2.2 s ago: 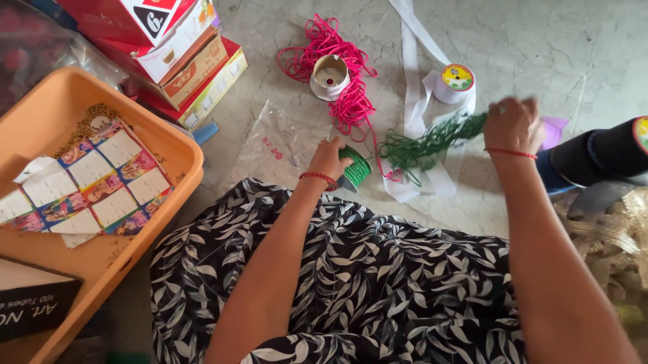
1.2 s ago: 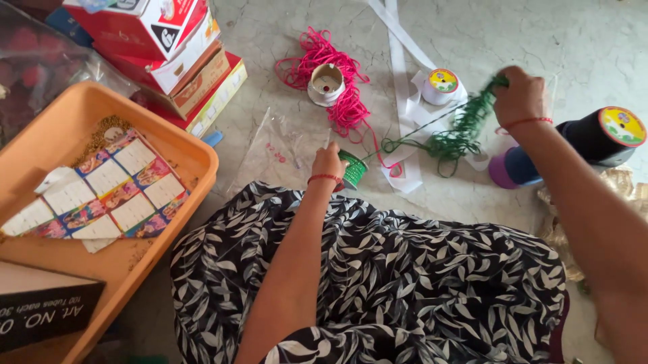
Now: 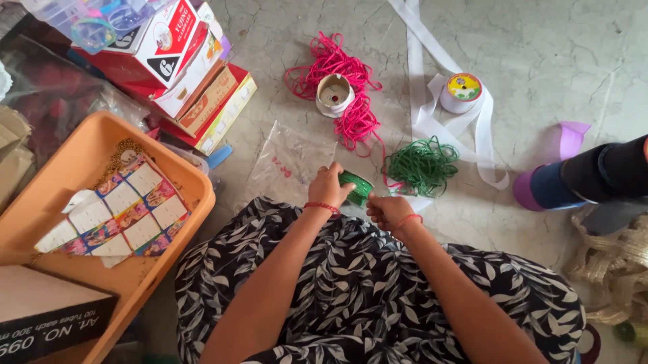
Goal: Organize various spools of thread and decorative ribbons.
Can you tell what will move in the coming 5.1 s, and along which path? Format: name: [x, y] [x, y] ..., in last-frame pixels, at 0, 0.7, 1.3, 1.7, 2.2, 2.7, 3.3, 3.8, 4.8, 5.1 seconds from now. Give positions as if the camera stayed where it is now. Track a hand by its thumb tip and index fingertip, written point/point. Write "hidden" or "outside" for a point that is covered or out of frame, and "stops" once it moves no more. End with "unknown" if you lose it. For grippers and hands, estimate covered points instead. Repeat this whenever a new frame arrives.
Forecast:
spool of green cord with blue label: [354, 188] [358, 188] [359, 189] [359, 189] [360, 189] [357, 193] [358, 198] [352, 197] [362, 177] [365, 176]
left hand: [353, 185]/[340, 170] [361, 188]/[345, 172] [361, 187]/[344, 172] [360, 187]/[344, 172] [360, 187]/[344, 172] [357, 191]/[345, 164] [368, 206]/[347, 186] [362, 203]/[344, 184] [367, 185]/[353, 168] [371, 181]/[357, 166]
right hand: [370, 194]/[369, 207] [368, 196]/[368, 204] [382, 201]/[382, 198] [382, 198]/[379, 196] [379, 203]/[384, 196] [378, 206]/[385, 198] [375, 207]/[379, 198] [397, 192]/[400, 184] [390, 179]/[386, 174] [392, 182]/[392, 177]

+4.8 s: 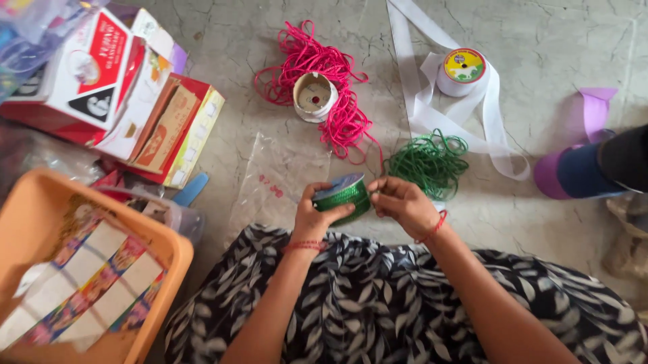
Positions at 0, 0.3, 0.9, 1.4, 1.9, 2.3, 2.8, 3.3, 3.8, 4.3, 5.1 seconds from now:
spool of green cord with blue label: [342, 198] [346, 198] [352, 201] [349, 202] [348, 200] [349, 197] [354, 199] [351, 198] [364, 193] [355, 199] [355, 201]
left hand: [350, 209]/[331, 188] [352, 206]/[335, 186] [350, 212]/[342, 187] [348, 214]/[341, 188] [348, 212]/[339, 186] [348, 210]/[337, 184] [347, 213]/[343, 185] [328, 208]/[334, 176] [338, 205]/[335, 178] [354, 205]/[346, 188] [358, 206]/[345, 188]
right hand: [374, 197]/[370, 190] [378, 197]/[377, 190] [386, 200]/[386, 190] [394, 189]/[400, 178] [389, 189]/[394, 170] [395, 192]/[395, 182] [393, 192]/[387, 178] [387, 192]/[382, 184] [393, 190]/[391, 178] [378, 201]/[381, 185] [384, 206]/[390, 202]

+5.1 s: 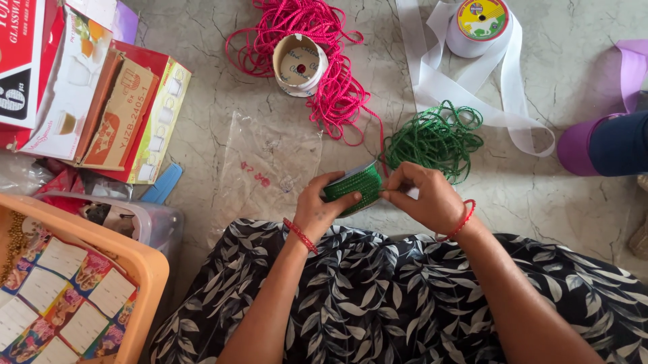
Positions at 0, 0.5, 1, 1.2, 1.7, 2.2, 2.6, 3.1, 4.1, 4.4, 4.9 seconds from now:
left hand: [358, 196]/[342, 176] [361, 197]/[344, 175] [360, 198]/[341, 176] [361, 199]/[343, 177] [352, 200]/[340, 182] [341, 199]/[343, 170] stops
right hand: [387, 195]/[393, 190] [383, 194]/[389, 192] [386, 196]/[384, 184] [391, 193]/[386, 189] [394, 193]/[377, 192] [379, 208]/[350, 201] [369, 205]/[364, 195] [372, 202]/[374, 193] [369, 200]/[363, 196] [368, 203]/[365, 200] [368, 201]/[368, 197]

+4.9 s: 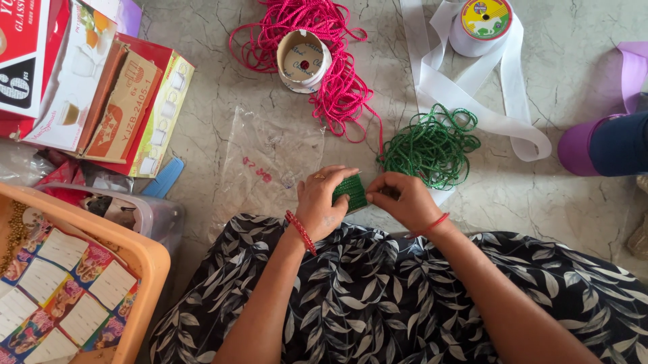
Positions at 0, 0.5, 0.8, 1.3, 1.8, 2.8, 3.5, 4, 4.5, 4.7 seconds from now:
spool of green cord with blue label: [347, 193] [348, 194] [348, 194] [345, 193] [343, 189] [349, 187] [353, 179] [351, 175] [349, 172] [344, 171]
left hand: [344, 200]/[355, 172] [348, 199]/[357, 174] [349, 198]/[357, 174] [357, 200]/[353, 173] [358, 196]/[327, 163] [358, 194]/[337, 177] [351, 182]/[324, 158] [347, 177]/[327, 147] stops
right hand: [370, 199]/[371, 194] [373, 194]/[373, 188] [372, 198]/[373, 196] [375, 204]/[366, 201] [367, 202]/[369, 198] [372, 194]/[379, 198] [374, 187]/[380, 191] [374, 190]/[378, 183] [373, 187]/[374, 181] [405, 179]/[399, 172]

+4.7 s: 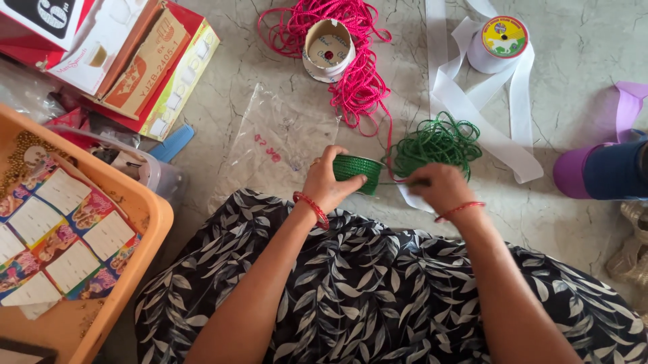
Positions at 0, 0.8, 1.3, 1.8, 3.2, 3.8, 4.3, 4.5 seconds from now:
spool of green cord with blue label: [356, 173] [242, 107] [291, 130] [388, 233] [363, 185] [279, 164] [220, 128] [326, 153]
tangle of loose green cord: [435, 148] [451, 155] [459, 153] [404, 170] [422, 141] [398, 140] [415, 146] [422, 143]
left hand: [363, 180]/[344, 151] [196, 116]/[236, 96] [243, 128]/[284, 116] [361, 221]/[390, 167] [319, 165]/[356, 169] [243, 150]/[268, 152] [157, 139]/[221, 96] [285, 135]/[318, 140]
right hand: [411, 191]/[407, 183] [508, 145]/[512, 134] [540, 122]/[485, 127] [478, 148]/[383, 139] [458, 126]/[440, 128] [525, 123]/[523, 121] [586, 125]/[582, 113] [461, 148]/[482, 123]

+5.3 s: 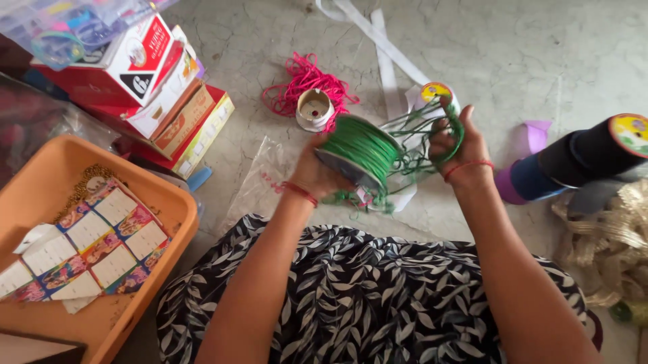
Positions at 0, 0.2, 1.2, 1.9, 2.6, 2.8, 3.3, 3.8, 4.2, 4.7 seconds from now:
spool of green cord with blue label: [358, 153] [327, 119] [274, 56] [262, 109] [278, 120] [305, 126] [348, 153] [286, 124] [297, 127] [309, 120]
tangle of loose green cord: [405, 162] [388, 161] [378, 113] [361, 168] [357, 167] [360, 163] [376, 196] [355, 171] [363, 169] [365, 167]
left hand: [323, 133]/[354, 136] [289, 108]/[329, 107] [224, 56]/[270, 47] [224, 104]/[258, 99] [241, 115]/[275, 112] [268, 120]/[303, 120] [311, 137]/[349, 143] [244, 114]/[295, 108] [255, 116]/[298, 116] [272, 104]/[308, 112]
right hand: [467, 105]/[445, 105] [468, 123]/[461, 124] [537, 75]/[519, 71] [417, 154]/[414, 146] [380, 176]/[382, 156] [395, 131]/[391, 135] [377, 148]/[375, 148] [416, 152]/[425, 137] [405, 139]/[400, 125] [379, 131]/[366, 128]

